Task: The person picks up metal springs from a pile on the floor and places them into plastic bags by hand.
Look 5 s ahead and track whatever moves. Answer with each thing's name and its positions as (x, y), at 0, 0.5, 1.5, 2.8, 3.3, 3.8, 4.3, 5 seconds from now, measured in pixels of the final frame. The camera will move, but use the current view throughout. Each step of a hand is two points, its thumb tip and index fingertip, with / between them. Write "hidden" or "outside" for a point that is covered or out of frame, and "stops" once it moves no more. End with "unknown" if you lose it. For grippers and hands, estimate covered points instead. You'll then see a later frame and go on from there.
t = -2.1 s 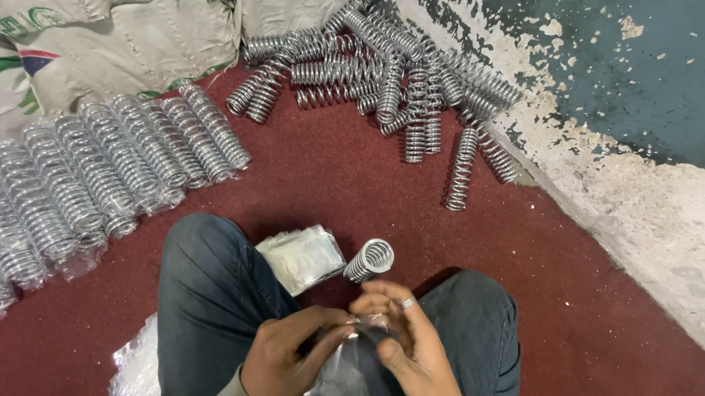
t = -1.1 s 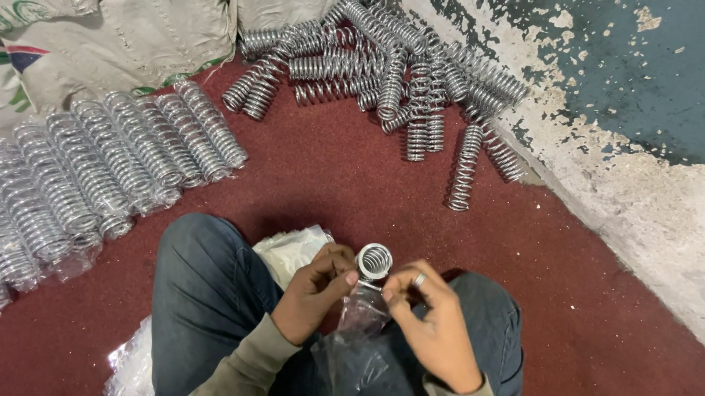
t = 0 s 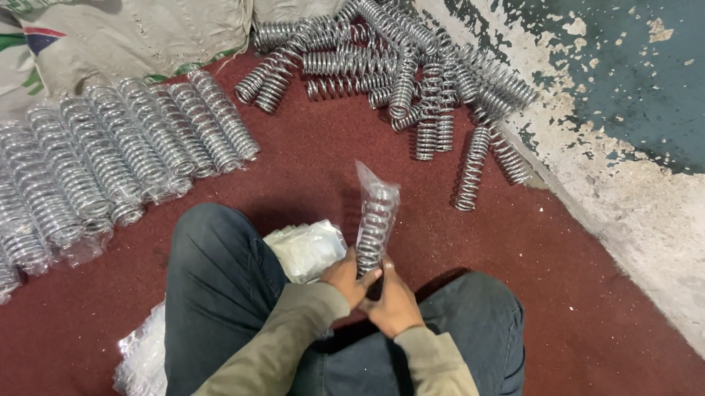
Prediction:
metal coil spring: (374, 229) (351, 306) (168, 126) (186, 136) stops
metal coil spring: (473, 168) (473, 168) (474, 176) (393, 258) (393, 258) (393, 258) (391, 229) (389, 281)
clear plastic bag: (374, 220) (361, 304) (168, 127) (186, 136) stops
clear plastic bag: hidden hidden hidden (377, 362) (374, 323) (390, 254) (388, 222) (384, 277)
left hand: (378, 272)/(360, 260) (388, 298)/(395, 286) (235, 188)/(223, 162) (383, 317)/(382, 311) (385, 246)/(381, 258) (361, 252)/(354, 252) (389, 272)/(372, 256) (394, 295)/(379, 246)
right hand: (357, 299)/(375, 258) (360, 310)/(362, 315) (443, 218)/(459, 204) (398, 304)/(403, 313) (418, 258)/(420, 260) (392, 266)/(396, 253) (366, 307)/(391, 251) (401, 279)/(402, 264)

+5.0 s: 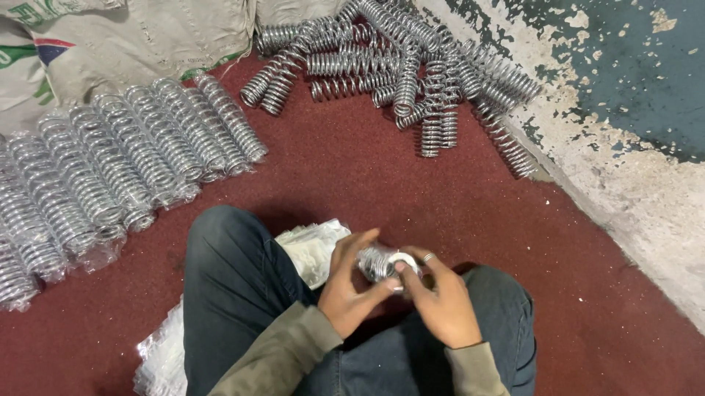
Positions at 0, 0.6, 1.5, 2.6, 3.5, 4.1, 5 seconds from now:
metal coil spring: (388, 266) outside (61, 172) stops
metal coil spring: (279, 88) (279, 88) (282, 99) (376, 247) (387, 249) stops
clear plastic bag: (383, 265) outside (61, 172) stops
clear plastic bag: hidden hidden hidden (308, 251) (349, 353) (386, 261) (385, 244)
left hand: (393, 282)/(377, 235) (36, 185)/outside (296, 152)/(266, 115) (280, 226)/(281, 222) (357, 308)/(365, 331) (364, 234)/(367, 242) (355, 232)/(351, 231)
right hand: (400, 266)/(400, 252) (381, 329)/(378, 301) (355, 329)/(352, 309) (343, 244)/(365, 228) (391, 313)/(391, 328) (392, 240)/(384, 243) (373, 248)/(401, 208)

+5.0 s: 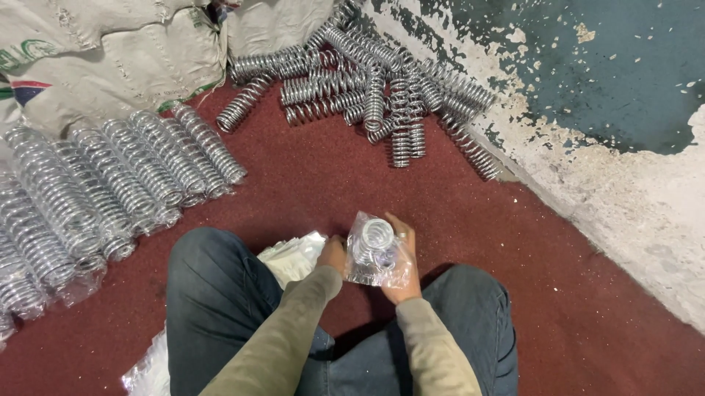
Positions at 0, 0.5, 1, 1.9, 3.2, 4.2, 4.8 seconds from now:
metal coil spring: (374, 242) (374, 242) (385, 248) (380, 295) (114, 165) (88, 178) (88, 178)
metal coil spring: (400, 125) (400, 125) (400, 125) (400, 125) (403, 135) (387, 249) (371, 272)
clear plastic bag: (376, 253) (373, 237) (388, 243) (380, 295) (115, 165) (88, 178) (88, 178)
clear plastic bag: hidden hidden hidden hidden (305, 286) (309, 272) (350, 314)
left hand: (346, 244)/(342, 244) (347, 241)/(340, 244) (346, 266)/(345, 241) (380, 288)/(395, 283) (179, 229)/(163, 207) (281, 240)/(285, 242) (342, 276)/(332, 258)
right hand: (363, 256)/(387, 216) (385, 209)/(386, 211) (408, 257)/(406, 243) (360, 308)/(355, 307) (406, 182)/(424, 163) (365, 265)/(369, 248) (370, 268)/(364, 277)

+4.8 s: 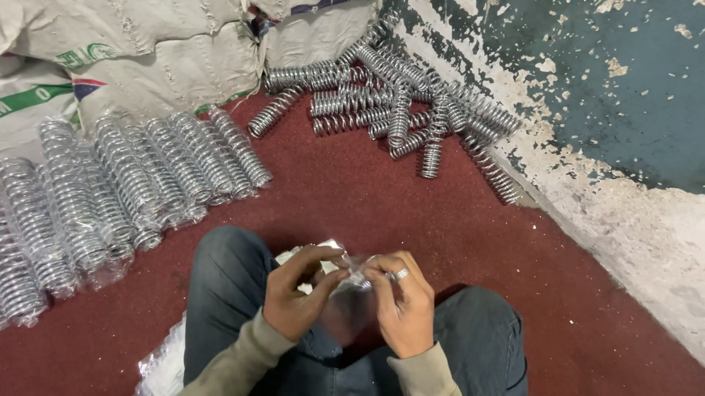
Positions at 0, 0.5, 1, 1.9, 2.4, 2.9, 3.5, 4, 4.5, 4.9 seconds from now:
metal coil spring: (369, 273) (369, 273) (369, 273) (375, 258) (370, 311) (186, 138) (150, 159) stops
metal coil spring: (435, 139) (435, 139) (435, 139) (435, 139) (435, 139) (435, 139) (434, 176) (404, 270) (365, 279) (368, 285)
clear plastic bag: (350, 303) (350, 353) (371, 300) (375, 261) (368, 309) (186, 137) (150, 159) stops
clear plastic bag: hidden hidden hidden hidden hidden (319, 269) (319, 269) (320, 277) (324, 234) (336, 366)
left hand: (346, 272)/(339, 254) (342, 293)/(351, 332) (361, 256)/(364, 266) (379, 318)/(361, 272) (406, 327)/(408, 311) (198, 209)/(217, 174) (270, 253)/(262, 250) (307, 260)/(299, 253) (315, 219)/(315, 202) (361, 344)/(358, 320)
right hand: (374, 267)/(367, 274) (383, 320)/(392, 328) (388, 265)/(383, 273) (384, 306)/(382, 273) (401, 318)/(402, 285) (413, 283)/(413, 268) (415, 224)/(426, 209) (391, 272)/(402, 257) (348, 286)/(376, 244) (368, 321)/(373, 322)

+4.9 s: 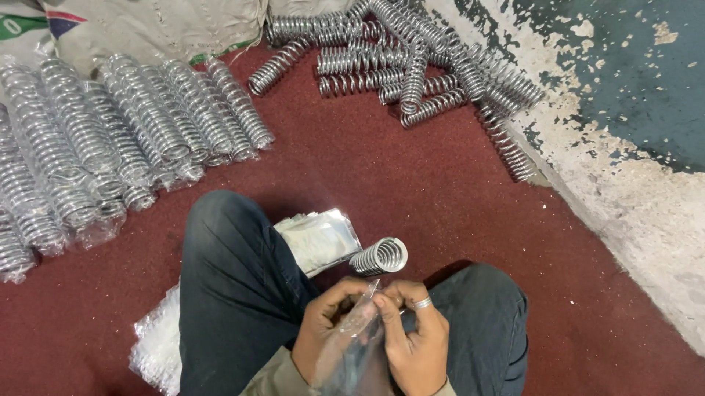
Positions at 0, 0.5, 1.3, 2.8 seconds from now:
metal coil spring: (379, 257) (379, 257) (385, 263) (322, 159)
clear plastic bag: (352, 343) (385, 312) (383, 262) (319, 158)
left hand: (375, 320)/(372, 295) (377, 255)/(378, 266) (367, 276)/(366, 253) (233, 257)/(210, 236)
right hand: (385, 297)/(389, 297) (409, 266)/(408, 272) (390, 268)/(382, 251) (353, 193)/(341, 164)

